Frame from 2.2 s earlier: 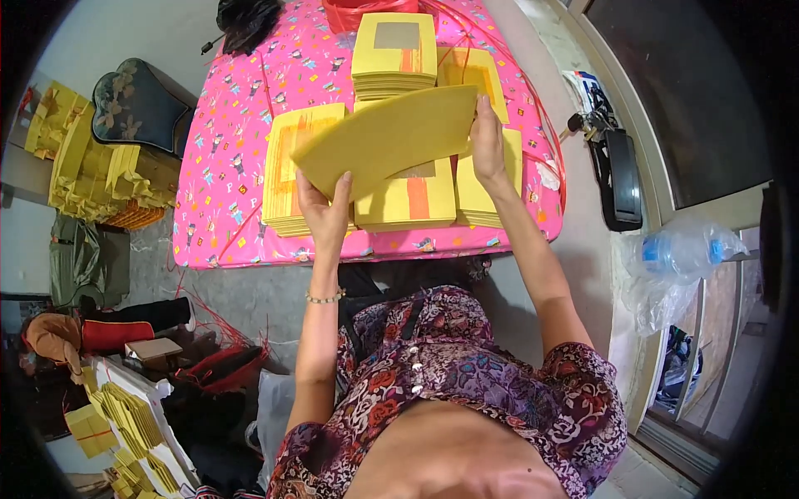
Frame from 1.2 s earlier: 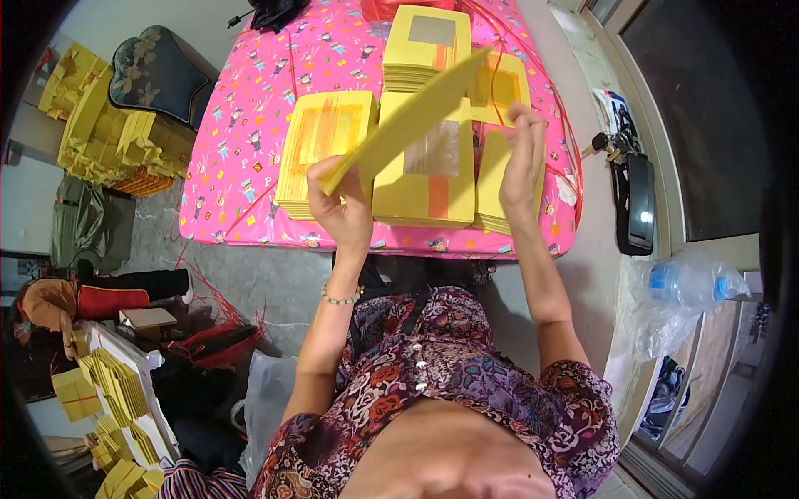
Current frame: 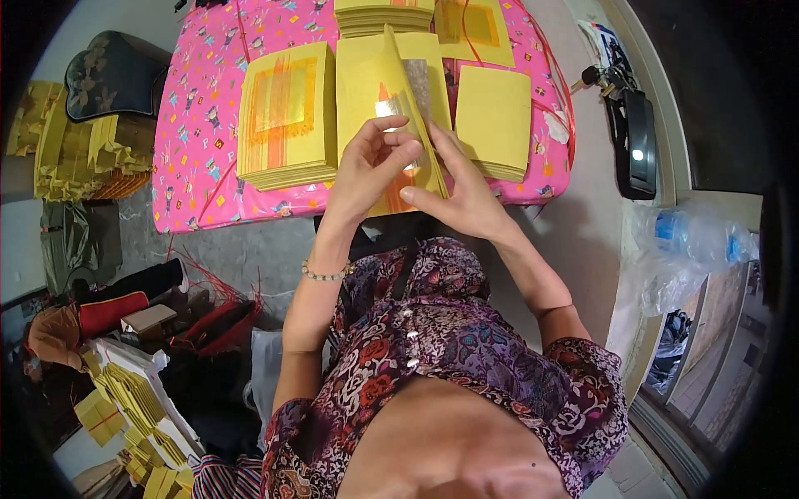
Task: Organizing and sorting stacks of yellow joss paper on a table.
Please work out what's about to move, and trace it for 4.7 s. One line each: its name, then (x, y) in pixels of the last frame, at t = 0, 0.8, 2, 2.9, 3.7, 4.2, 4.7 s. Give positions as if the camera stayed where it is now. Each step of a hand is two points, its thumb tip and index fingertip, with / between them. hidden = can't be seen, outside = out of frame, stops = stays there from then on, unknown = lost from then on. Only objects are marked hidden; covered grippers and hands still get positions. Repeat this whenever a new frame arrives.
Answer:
left hand: (411, 142)/(404, 121) (418, 153)/(409, 136) (422, 148)/(417, 148) (428, 151)/(421, 149) stops
right hand: (409, 191)/(427, 119) (416, 194)/(434, 130) (426, 194)/(440, 133) (435, 192)/(443, 134) stops

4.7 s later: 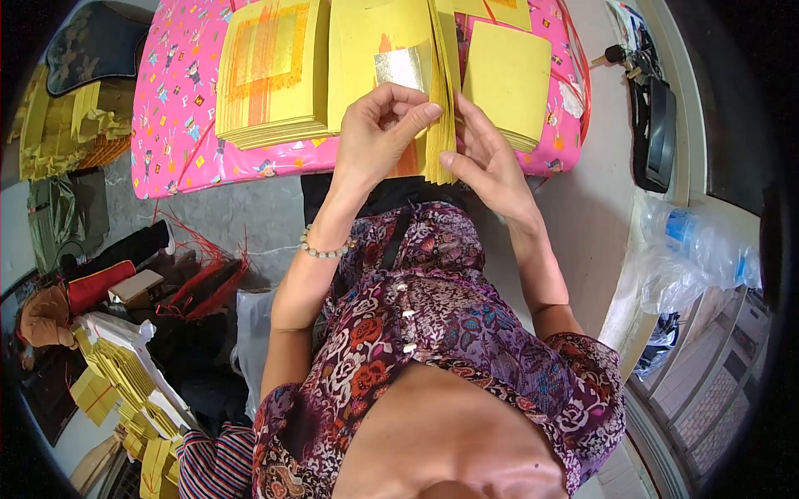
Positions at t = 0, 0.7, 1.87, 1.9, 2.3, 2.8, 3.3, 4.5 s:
bunch of yellow joss paper with silver foil: (412, 69) (425, 75) (362, 44) (364, 41) (364, 39) (365, 42) (366, 44) (412, 47)
left hand: (435, 110)/(427, 105) (439, 117)/(434, 111) (306, 85)/(297, 75) (307, 86)/(299, 77) (310, 84)/(285, 68) (309, 93)/(268, 67) (312, 92)/(276, 67) (399, 75)/(383, 25)
right hand: (441, 156)/(452, 91) (451, 111)/(453, 91) outside outside (481, 7)/(457, 2) (485, 14)/(459, 4) (487, 17)/(468, 15) (474, 4)/outside

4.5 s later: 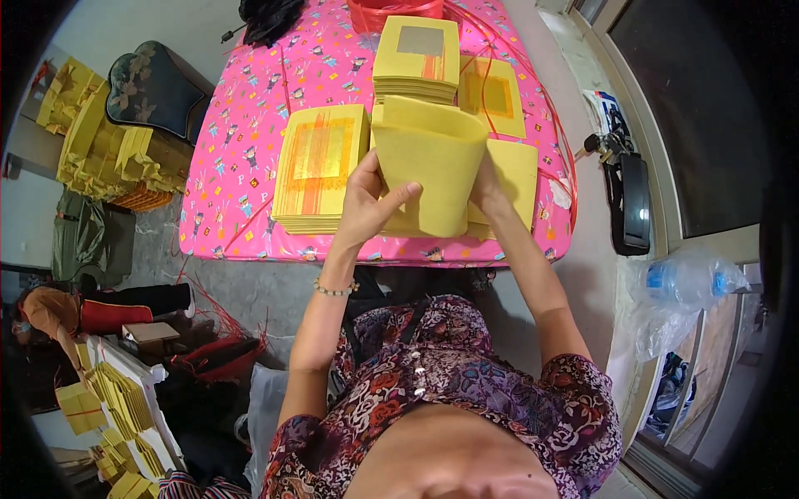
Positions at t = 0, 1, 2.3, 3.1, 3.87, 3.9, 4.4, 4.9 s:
bunch of yellow joss paper with silver foil: (428, 165) (429, 155) (431, 162) (422, 156) (419, 167) (418, 167) (416, 186) (414, 192)
left hand: (419, 187)/(409, 147) (397, 157)/(401, 143) (410, 176)/(404, 155) (410, 156)/(403, 133) (402, 169)/(394, 148) (402, 170)/(394, 148) (400, 181)/(397, 153) (399, 185)/(397, 156)
right hand: (470, 130)/(438, 115) (440, 148)/(435, 134) (433, 178)/(444, 141) (428, 156)/(429, 135) (441, 155)/(437, 143) (441, 153)/(437, 143) (448, 138)/(447, 146) (443, 170)/(435, 172)

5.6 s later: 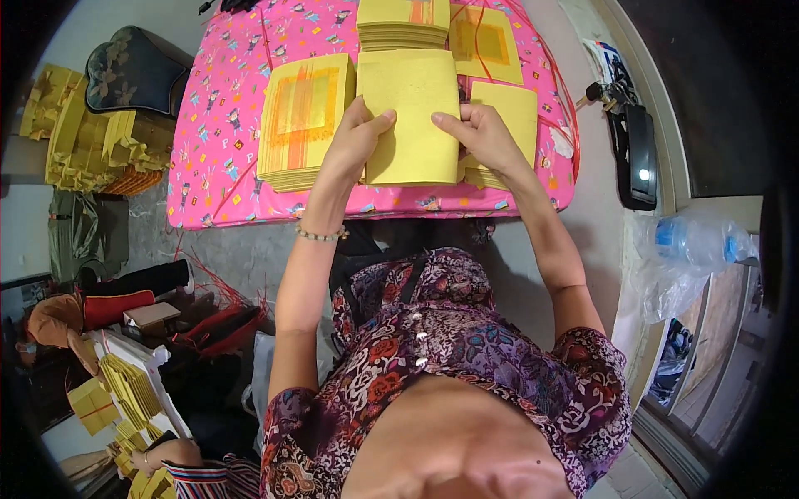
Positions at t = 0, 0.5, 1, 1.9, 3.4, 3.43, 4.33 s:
bunch of yellow joss paper with silver foil: (411, 119) (411, 115) (410, 110) (426, 133) (503, 131) (503, 132) (506, 137)
left hand: (392, 111)/(391, 97) (394, 106)/(396, 98) (393, 106)/(386, 84) (408, 127)/(404, 101) (487, 122)/(470, 100) (486, 121)/(470, 100) (490, 113)/(489, 79)
right hand: (433, 117)/(434, 131) (436, 127)/(430, 128) (441, 131)/(436, 137) (465, 105)/(462, 117) (515, 141)/(529, 138) (515, 141)/(528, 138) (511, 140)/(519, 110)

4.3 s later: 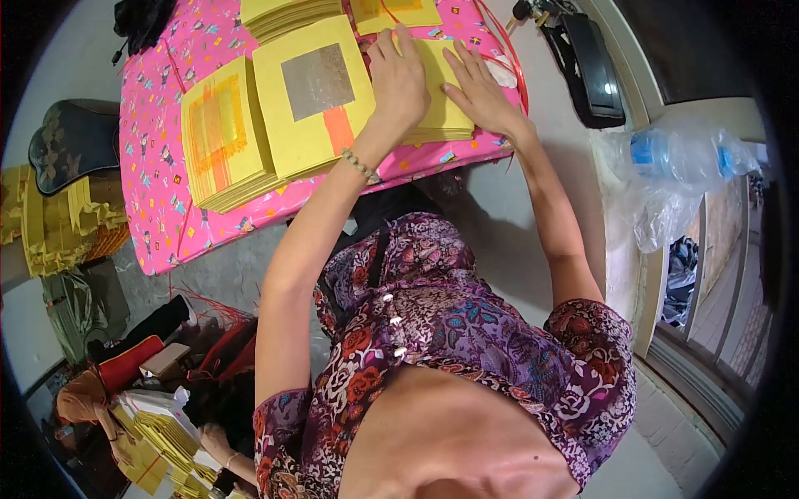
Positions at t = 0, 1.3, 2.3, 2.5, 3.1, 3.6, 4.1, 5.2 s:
bunch of yellow joss paper with silver foil: (437, 85) (416, 64) stops
bunch of yellow joss paper with silver foil: (318, 90) (318, 90) (319, 89) (317, 83) (288, 88) (288, 93) (324, 113) (318, 86)
left hand: (413, 65)/(400, 29) (334, 162)/(321, 135) (332, 152)/(320, 133) (333, 143)/(325, 122) (229, 148)/(217, 134) (237, 149)/(209, 135) (268, 128)/(251, 96) (291, 100)/(273, 73)
right hand: (447, 86)/(449, 52) (387, 142)/(373, 113) (377, 129)/(376, 111) (361, 120)/(367, 105) (376, 15)/outside (375, 30)/(355, 38) (354, 41)/(331, 39) (324, 110)/(326, 58)

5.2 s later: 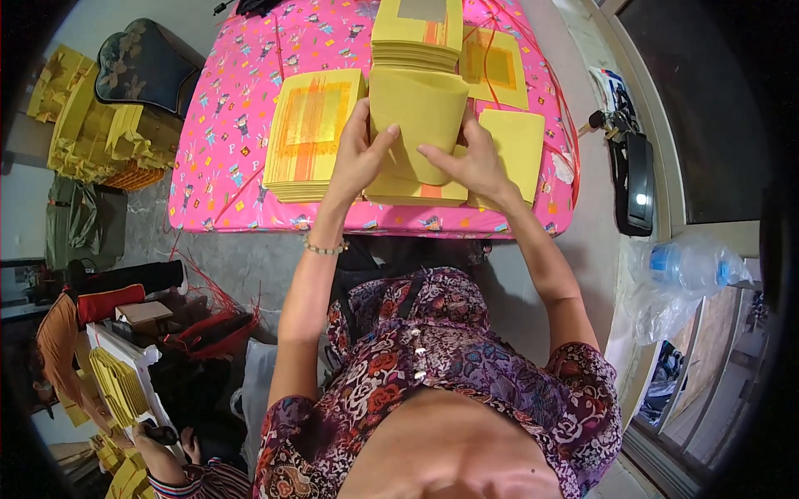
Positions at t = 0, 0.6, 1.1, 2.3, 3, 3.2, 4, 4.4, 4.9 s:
bunch of yellow joss paper with silver foil: (418, 125) (424, 138) (429, 139) (438, 148) (432, 144) (431, 146) (439, 166) (445, 159) (434, 149)
left hand: (398, 128)/(390, 98) (418, 123)/(415, 114) (419, 125)/(420, 116) (418, 140)/(413, 116) (418, 127)/(418, 113) (418, 135)/(413, 110) (425, 147)/(426, 124) (433, 138)/(433, 116) (418, 133)/(416, 113)
right hand: (423, 148)/(437, 105) (442, 135)/(434, 125) (443, 140)/(437, 124) (449, 162)/(455, 117) (446, 127)/(442, 115) (451, 129)/(446, 115) (470, 156)/(465, 154) (472, 164)/(464, 162) (466, 191)/(463, 194)

